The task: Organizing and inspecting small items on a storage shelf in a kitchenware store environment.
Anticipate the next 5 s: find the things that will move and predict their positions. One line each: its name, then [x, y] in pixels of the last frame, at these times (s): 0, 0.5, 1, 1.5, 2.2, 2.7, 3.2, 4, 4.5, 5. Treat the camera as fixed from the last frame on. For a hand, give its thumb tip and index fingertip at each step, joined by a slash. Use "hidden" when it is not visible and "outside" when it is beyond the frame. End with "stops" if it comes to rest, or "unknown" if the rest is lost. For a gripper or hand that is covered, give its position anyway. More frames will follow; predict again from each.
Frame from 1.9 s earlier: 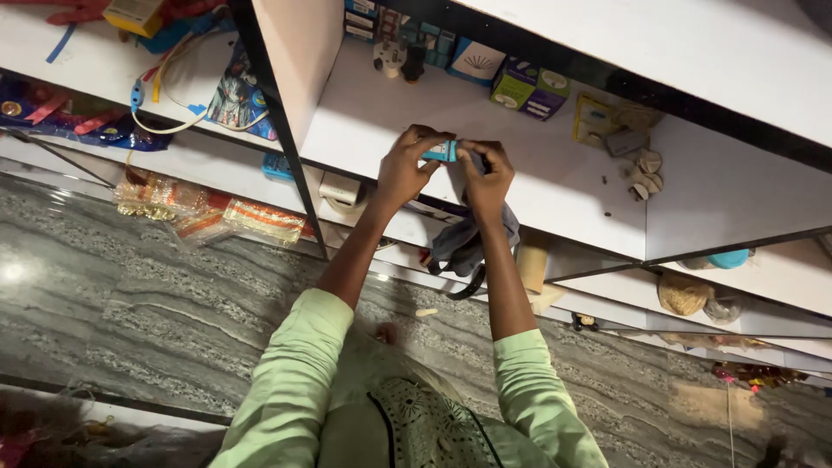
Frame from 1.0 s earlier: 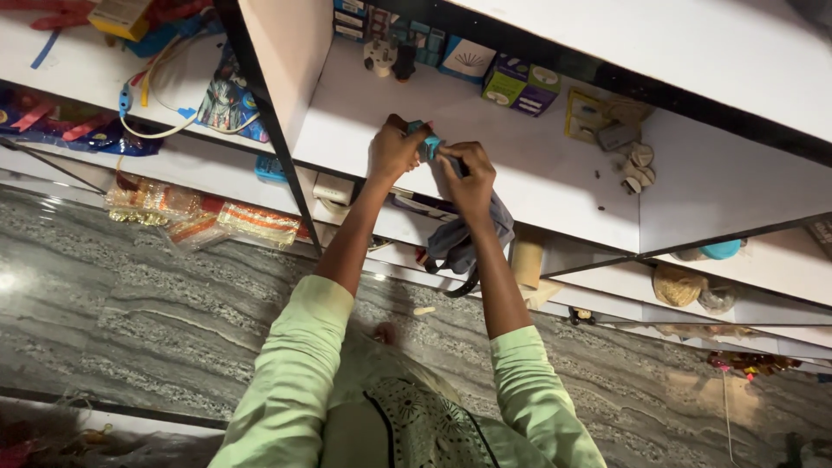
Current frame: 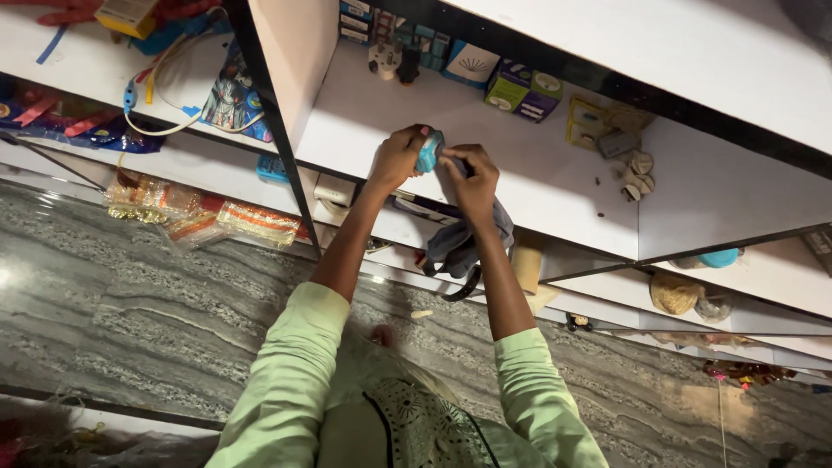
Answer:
grey cloth: [464, 238] [464, 238] [464, 240] [463, 239] [463, 237] [463, 234] [462, 232] [461, 235] [458, 233] [478, 220]
left hand: [423, 132]/[431, 132] [426, 125]/[431, 150] [425, 133]/[428, 149] [429, 136]/[431, 138] [415, 134]/[423, 143] [434, 150]/[429, 129] [420, 154]/[437, 127] [434, 168]/[429, 113] [419, 168]/[434, 114] [425, 171]/[434, 122]
right hand: [443, 160]/[447, 149] [434, 172]/[435, 161] [437, 166]/[442, 156] [434, 170]/[437, 160] [440, 160]/[443, 151] [459, 148]/[465, 142] [431, 162]/[436, 150] [437, 160]/[440, 149] [428, 167]/[428, 154] [618, 139]/[619, 119]

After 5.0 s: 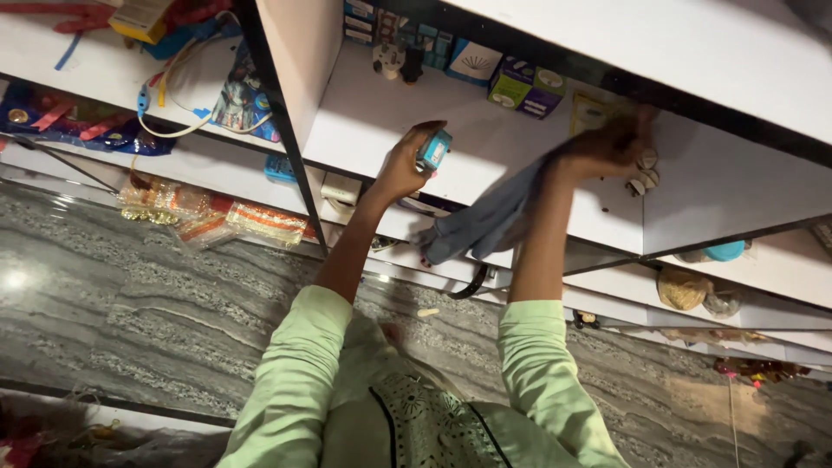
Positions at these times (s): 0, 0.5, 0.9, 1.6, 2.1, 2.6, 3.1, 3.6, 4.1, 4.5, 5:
grey cloth: [489, 218] [488, 228] [479, 233] [479, 229] stops
left hand: [436, 170]/[444, 121] [438, 173]/[445, 126] [438, 168]/[453, 125] [431, 165]/[456, 122] [435, 168]/[458, 124] [435, 161]/[456, 120] [429, 154]/[436, 109] [430, 154]/[445, 135] [439, 158]/[447, 128] [429, 158]/[444, 127] [429, 161]/[448, 109]
right hand: [631, 135]/[632, 115] [443, 148]/[447, 134] [455, 152]/[454, 144] [448, 163]/[442, 155] [458, 155]/[458, 146] [441, 164]/[439, 156] [449, 165]/[444, 155] [448, 160]/[447, 151] [460, 159]/[456, 147] [437, 166]/[433, 157] [443, 160]/[439, 148]

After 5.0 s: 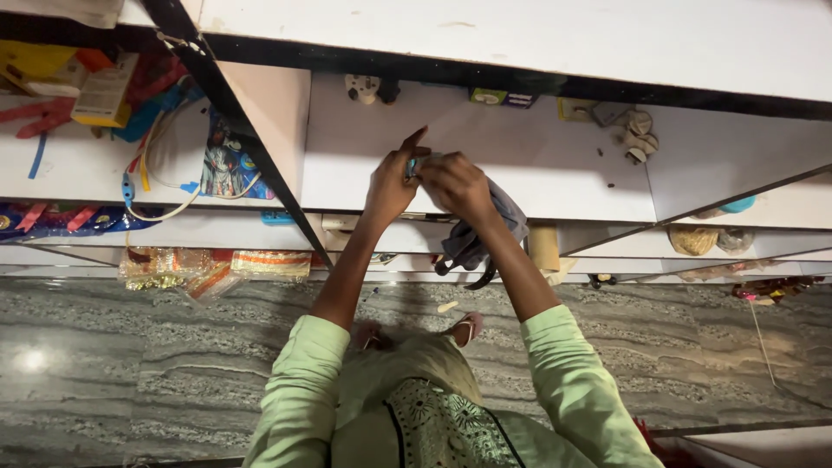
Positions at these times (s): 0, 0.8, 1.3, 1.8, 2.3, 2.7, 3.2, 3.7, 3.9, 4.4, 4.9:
left hand: [416, 177]/[424, 126] [425, 162]/[421, 137] [427, 160]/[418, 155] [416, 146]/[409, 161] [414, 152]/[409, 146] [417, 152]/[410, 150] [408, 147]/[414, 159] [415, 149]/[412, 157] [423, 156]/[413, 144] [410, 148]/[422, 141] [418, 150]/[424, 152]
right hand: [429, 174]/[423, 165] [447, 160]/[439, 144] [440, 169]/[433, 156] [429, 176]/[426, 169] [432, 182]/[426, 172] [431, 182]/[426, 174] [433, 181]/[428, 176] [430, 187]/[424, 182] [435, 182]/[428, 174] [427, 196]/[416, 188] [436, 181]/[428, 172]

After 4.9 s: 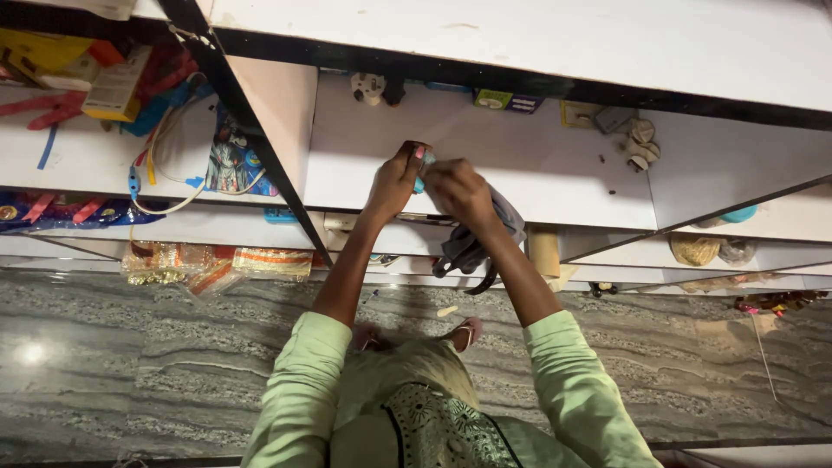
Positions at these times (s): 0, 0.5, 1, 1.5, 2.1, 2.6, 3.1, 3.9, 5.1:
left hand: [421, 148]/[427, 151] [417, 142]/[422, 144] [420, 148]/[426, 144] [424, 171]/[428, 144] [424, 172]/[431, 144] [418, 146]/[420, 131] [423, 163]/[416, 134] [420, 151]/[418, 145] [418, 152]/[416, 146]
right hand: [438, 179]/[430, 170] [427, 187]/[425, 181] [431, 187]/[431, 183] [446, 172]/[440, 164] [440, 182]/[432, 172] [437, 182]/[428, 171] [436, 185]/[428, 174] [431, 192]/[427, 187] [432, 190]/[427, 183]

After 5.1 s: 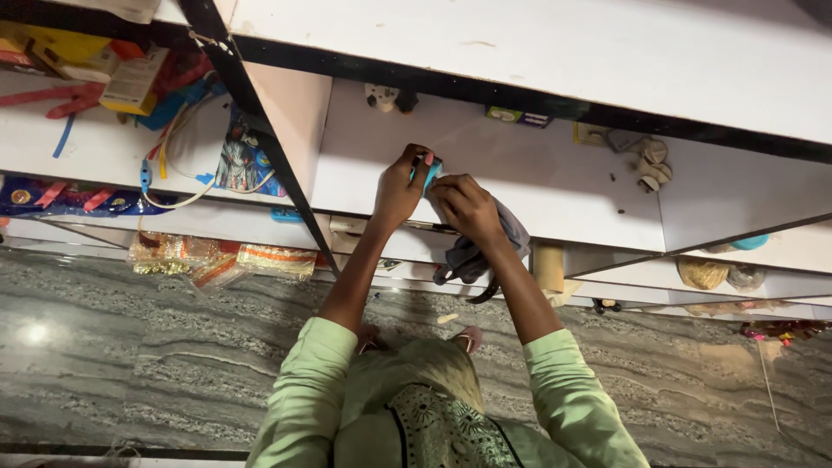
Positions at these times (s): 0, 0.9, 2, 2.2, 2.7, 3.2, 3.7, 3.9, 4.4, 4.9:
left hand: [428, 157]/[427, 151] [429, 158]/[427, 151] [434, 161]/[438, 150] [429, 159]/[436, 150] [432, 159]/[435, 157] [426, 154]/[434, 164] [420, 153]/[434, 157] [436, 169]/[433, 145] [434, 183]/[441, 156] [435, 185]/[441, 158]
right hand: [440, 195]/[435, 188] [436, 202]/[435, 197] [445, 193]/[443, 185] [449, 182]/[446, 173] [448, 189]/[444, 180] [445, 192]/[437, 183] [435, 201]/[433, 194] [448, 185]/[446, 178] [447, 183]/[446, 173] [453, 177]/[450, 167]

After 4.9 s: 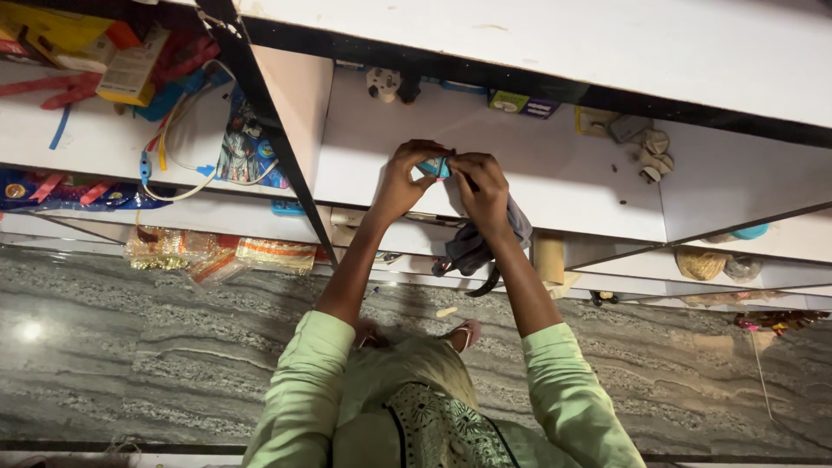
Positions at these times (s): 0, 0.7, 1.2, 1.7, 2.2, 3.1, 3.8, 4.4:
grey cloth: [486, 237] [486, 236] [488, 236] [488, 237] [488, 238] [488, 236] [504, 220] [515, 233]
left hand: [438, 178]/[445, 151] [433, 148]/[429, 129] [434, 142]/[425, 146] [438, 142]/[425, 149] [430, 139]/[429, 139] [419, 134]/[432, 136] [420, 134]/[431, 142] [425, 139]/[439, 146]
right hand: [456, 170]/[454, 160] [457, 177]/[455, 170] [450, 187]/[443, 179] [453, 182]/[452, 173] [446, 191]/[443, 180] [470, 167]/[468, 159] [519, 123]/[519, 116] [444, 169]/[444, 159]

